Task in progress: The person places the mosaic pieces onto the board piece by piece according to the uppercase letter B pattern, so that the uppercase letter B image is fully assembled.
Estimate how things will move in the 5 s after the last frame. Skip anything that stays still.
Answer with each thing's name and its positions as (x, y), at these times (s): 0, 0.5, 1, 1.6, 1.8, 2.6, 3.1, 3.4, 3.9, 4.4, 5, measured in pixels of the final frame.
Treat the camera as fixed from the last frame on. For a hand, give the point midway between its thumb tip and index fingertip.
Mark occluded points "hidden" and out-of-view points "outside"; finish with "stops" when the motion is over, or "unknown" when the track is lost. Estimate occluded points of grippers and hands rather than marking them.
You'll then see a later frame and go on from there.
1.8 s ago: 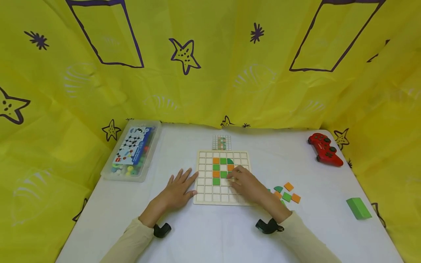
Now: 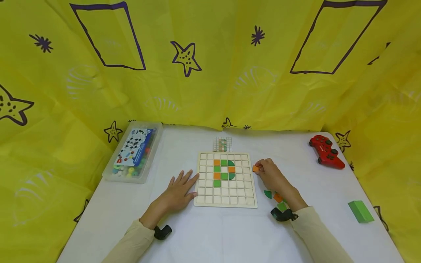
orange square tile: (255, 169) (248, 169) (226, 183) stops
dark green quarter-circle tile: (279, 191) (279, 191) (279, 191) (279, 191) (277, 189) (268, 184) (266, 181) (263, 179) (240, 181) (232, 183) (232, 184)
right hand: (260, 169) (251, 170) (229, 184) (240, 186) (259, 186) (275, 187) (268, 184) (264, 181) (243, 182) (234, 185) (258, 190)

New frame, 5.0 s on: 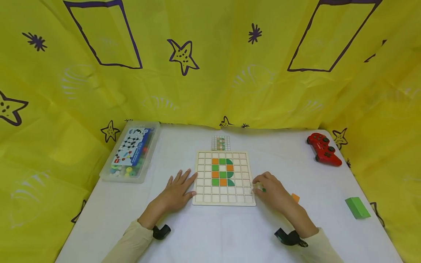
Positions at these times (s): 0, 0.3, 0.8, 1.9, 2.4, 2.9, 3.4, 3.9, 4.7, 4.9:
orange square tile: (276, 196) (276, 195) (274, 187) (248, 182) (220, 188) (215, 189) stops
green square tile: (286, 197) (286, 197) (286, 197) (286, 197) (286, 197) (286, 197) (286, 197) (286, 197) (271, 182) (266, 180)
right hand: (256, 189) (276, 195) (276, 188) (251, 183) (223, 189) (217, 194) (247, 188) (291, 197) (275, 183) (269, 181)

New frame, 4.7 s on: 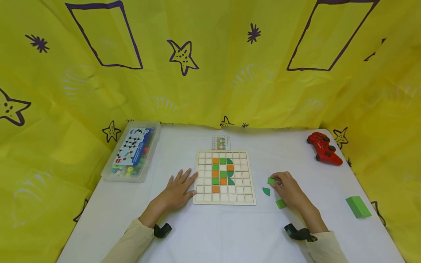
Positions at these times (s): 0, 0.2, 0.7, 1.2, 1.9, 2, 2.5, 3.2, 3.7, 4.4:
green square tile: (271, 181) (266, 179) (237, 186) (231, 190) stops
green square tile: (280, 204) (280, 204) (280, 204) (280, 204) (280, 204) (280, 204) (278, 200) (276, 195) (273, 187) (238, 186)
right hand: (275, 182) (269, 181) (240, 187) (234, 193) (235, 194) (236, 194) (275, 198) (281, 198) (277, 188) (242, 186)

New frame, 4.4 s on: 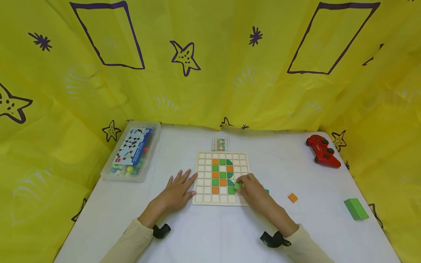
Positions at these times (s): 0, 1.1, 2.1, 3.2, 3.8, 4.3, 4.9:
green square tile: (237, 186) (215, 197) stops
orange square tile: (293, 197) (293, 197) (289, 194) (224, 198) stops
right hand: (241, 187) (224, 201) (292, 194) (227, 202) (263, 193) stops

